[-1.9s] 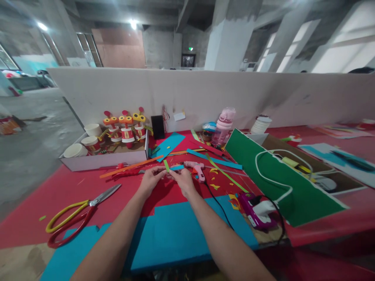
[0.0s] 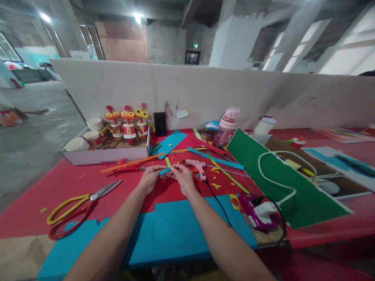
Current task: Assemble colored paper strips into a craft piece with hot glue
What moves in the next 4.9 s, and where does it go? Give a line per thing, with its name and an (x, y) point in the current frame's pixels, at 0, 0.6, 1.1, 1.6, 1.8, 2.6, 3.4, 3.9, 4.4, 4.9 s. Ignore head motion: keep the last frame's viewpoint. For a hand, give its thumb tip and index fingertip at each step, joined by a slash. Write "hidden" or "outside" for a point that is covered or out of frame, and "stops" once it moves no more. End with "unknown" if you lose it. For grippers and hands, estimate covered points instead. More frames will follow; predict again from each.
right hand: (171, 167)/(171, 166) (169, 168)/(168, 166) (170, 167)/(169, 167) (167, 170)/(168, 168) (168, 170)/(170, 168) (169, 168)/(170, 168) (178, 163)/(178, 164) (169, 168)/(170, 168) stops

